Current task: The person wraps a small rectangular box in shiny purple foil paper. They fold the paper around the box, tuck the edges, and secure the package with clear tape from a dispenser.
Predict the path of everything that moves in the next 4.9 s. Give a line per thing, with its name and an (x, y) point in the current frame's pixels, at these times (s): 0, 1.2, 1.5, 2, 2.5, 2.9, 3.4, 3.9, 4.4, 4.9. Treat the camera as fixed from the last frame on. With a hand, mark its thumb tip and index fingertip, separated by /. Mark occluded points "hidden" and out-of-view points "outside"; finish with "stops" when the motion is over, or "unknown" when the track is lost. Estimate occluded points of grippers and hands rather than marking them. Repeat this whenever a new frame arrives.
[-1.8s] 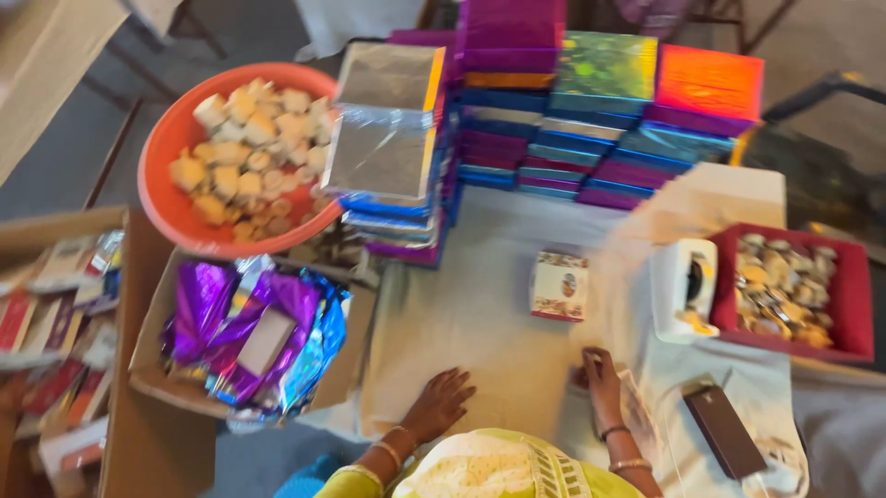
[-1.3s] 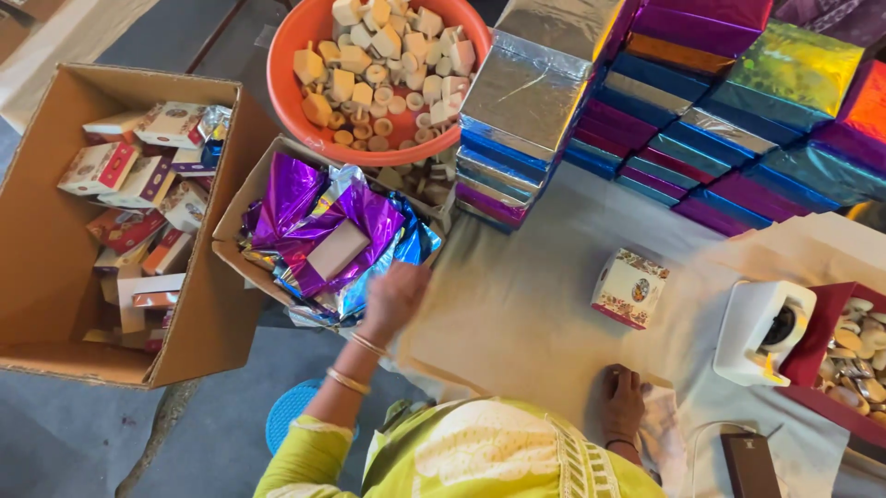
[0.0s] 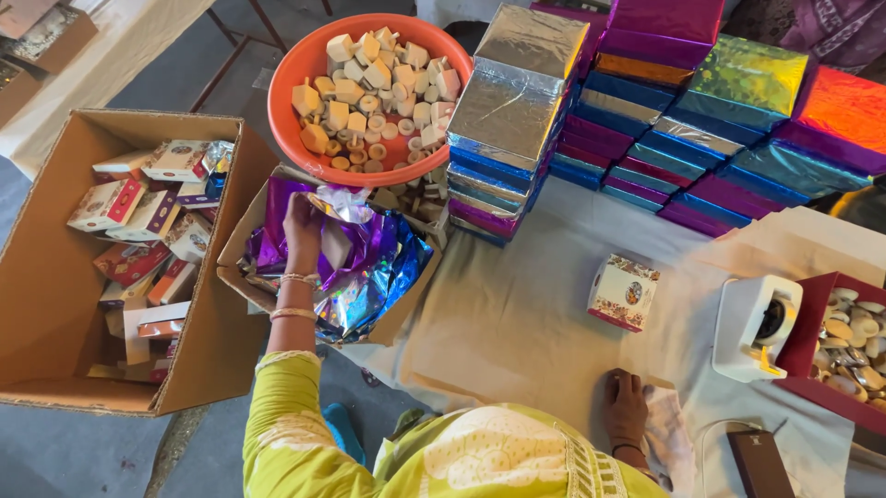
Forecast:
purple and silver foil sheet: (342, 231) (360, 205) (364, 205) (497, 278) (540, 343) (549, 353) (561, 387) (554, 378) (607, 334) (596, 315)
left hand: (321, 211)/(315, 197) (356, 205)/(341, 205) (394, 240)/(382, 239) (525, 354)/(544, 343) (557, 408)/(573, 408) (561, 419)/(580, 414) (577, 363)/(600, 336) (540, 331)/(533, 322) (557, 272)/(556, 267) (513, 330)/(523, 319)
right hand: (611, 377)/(612, 371) (612, 378)/(614, 372) (610, 377)/(613, 371) (617, 356)/(598, 348) (601, 372)/(599, 359) (589, 398)/(589, 382) (608, 383)/(602, 381) (613, 375)/(616, 368) (669, 335)/(673, 329) (656, 393)/(666, 381)

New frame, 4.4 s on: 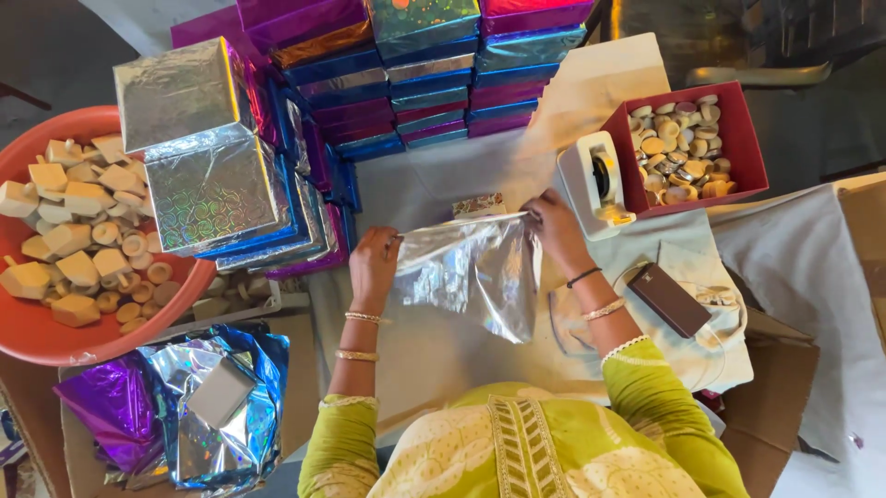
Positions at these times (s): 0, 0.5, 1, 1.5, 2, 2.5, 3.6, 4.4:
small patterned white box: (479, 208) (479, 208) (479, 208) (479, 208) (476, 233) (498, 231) (540, 299) (453, 222)
purple and silver foil sheet: (471, 270) (450, 264) (448, 289) (446, 295) (451, 306) (458, 304) (433, 246) (435, 248)
left hand: (402, 244)/(397, 239) (402, 321)/(402, 307) (420, 321)/(410, 329) (481, 308)/(469, 275) (479, 305)/(458, 278) (488, 313)/(481, 291) (498, 263)/(504, 234) (523, 255)/(524, 236)
right hand: (525, 224)/(524, 217) (544, 281)/(543, 267) (536, 327)/(525, 314) (522, 314)/(523, 307) (481, 243)/(504, 211) (502, 234)/(505, 225) (543, 295)/(543, 283) (455, 233)/(453, 207)

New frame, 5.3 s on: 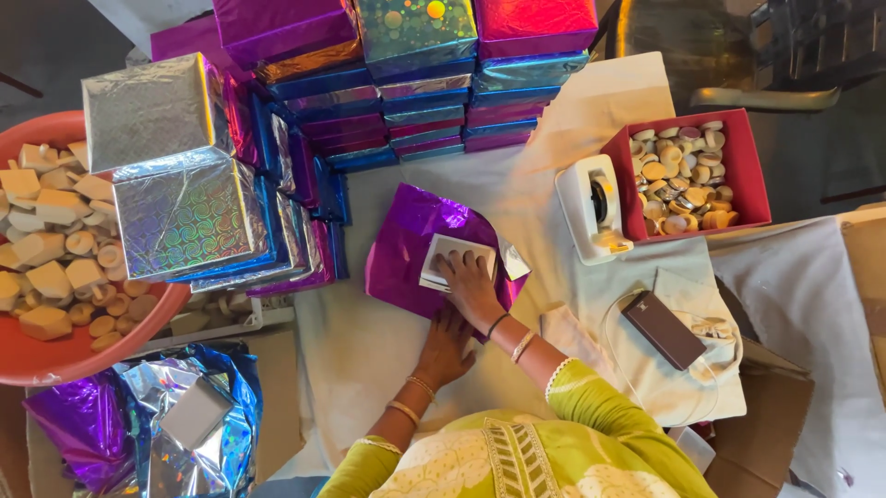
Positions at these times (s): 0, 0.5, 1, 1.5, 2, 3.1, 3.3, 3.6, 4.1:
purple and silver foil sheet: (438, 259) (437, 260) (452, 273) (474, 278) (457, 278) (461, 270) (460, 271) stops
white tape dispenser: (592, 209) (592, 209) (592, 209) (592, 209) (592, 209) (592, 209) (594, 203) (594, 192) (588, 166)
left hand: (473, 353)/(472, 319) (485, 361)/(480, 328) (505, 371)/(499, 344) (475, 295)/(476, 250) (459, 295)/(471, 254) stops
right hand: (447, 292)/(439, 256) (438, 284)/(432, 246) (502, 283)/(515, 258) (516, 258)/(523, 240) (517, 239)/(528, 234) (580, 257)/(612, 257) (582, 244)/(621, 240) (579, 232)/(621, 227) (570, 205)/(607, 204)

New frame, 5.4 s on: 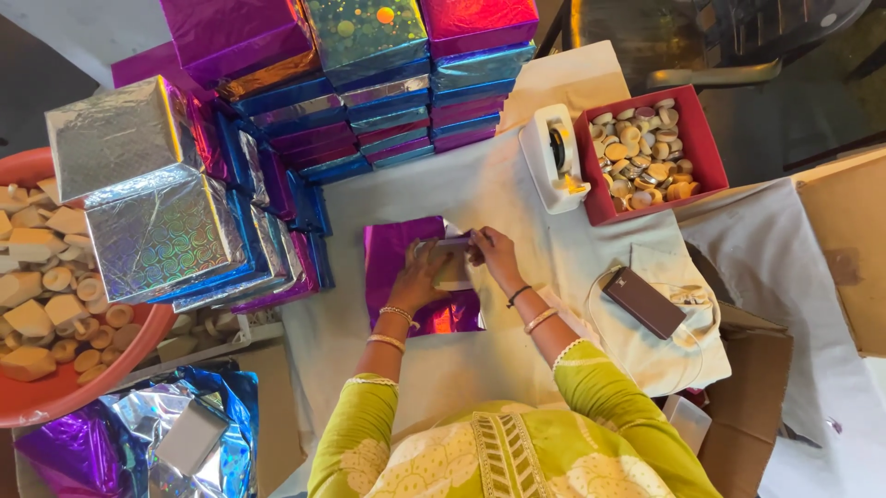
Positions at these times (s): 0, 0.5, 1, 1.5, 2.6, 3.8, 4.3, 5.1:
purple and silver foil sheet: (422, 275) (422, 272) (419, 268) (419, 263) (423, 264) (434, 272) (450, 266) (453, 266)
left hand: (446, 296)/(451, 253) (446, 295)/(451, 253) (447, 293)/(452, 249) (441, 285)/(459, 253) (441, 291)/(448, 246) (400, 278)/(396, 264) (452, 282)/(442, 249) (445, 328)/(461, 305)
right hand: (476, 231)/(472, 242) (464, 272)/(481, 250) (461, 285)/(451, 268) (450, 310)/(442, 285) (462, 315)/(442, 291) (466, 264)/(449, 239) (463, 262)/(449, 240) (462, 260)/(442, 246)

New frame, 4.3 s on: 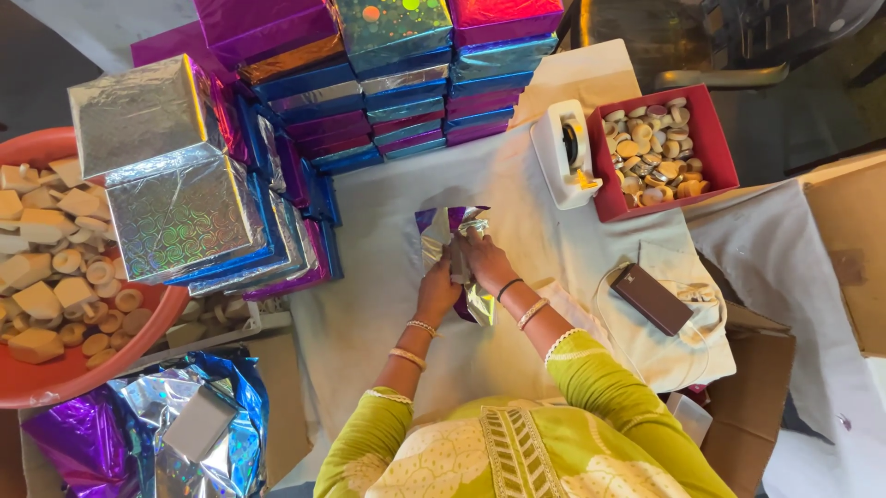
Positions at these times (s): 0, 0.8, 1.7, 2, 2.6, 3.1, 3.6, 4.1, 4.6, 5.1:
purple and silver foil sheet: (454, 260) (458, 259) (457, 262) (455, 261) (426, 267) (438, 262) (442, 264) (447, 259) stops
left hand: (455, 276)/(445, 243) (448, 322)/(465, 299) (434, 317)/(428, 300) (459, 334)/(470, 321) (450, 303)/(442, 277) (447, 314)/(439, 294) (450, 312)/(434, 301) (454, 302)/(425, 267) (450, 294)/(447, 256) (449, 290)/(449, 258)
right hand: (468, 256)/(454, 233) (467, 254)/(447, 239) (472, 262)/(447, 238) (468, 270)/(464, 251) (454, 262)/(449, 250) (457, 284)/(438, 235) (450, 278)/(468, 233) (491, 257)/(498, 232) (515, 224)/(516, 207) (509, 215)/(499, 207)

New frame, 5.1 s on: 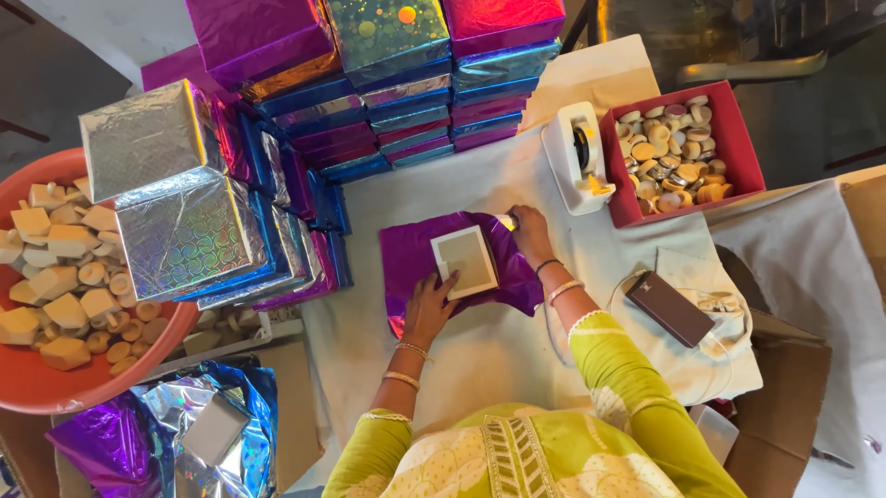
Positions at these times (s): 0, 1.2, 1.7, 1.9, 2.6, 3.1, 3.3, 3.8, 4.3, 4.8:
purple and silver foil sheet: (457, 270) (467, 265) (465, 260) (464, 260) (445, 264) stops
left hand: (458, 301)/(457, 270) (455, 303)/(449, 274) (451, 301)/(449, 276) (451, 299)/(450, 275) (447, 300)/(450, 275) (448, 303)/(448, 279) (443, 286)/(442, 271) (458, 262)/(460, 250) (465, 280)/(452, 241) (464, 280)/(453, 239)
right hand: (519, 223)/(509, 215) (485, 274)/(489, 260) (493, 270)/(494, 265) (524, 261)/(539, 241) (478, 265)/(474, 251) (466, 283)/(453, 256) (459, 286)/(453, 257) (452, 305)/(446, 277) (471, 319)/(465, 302) (503, 296)/(498, 291)

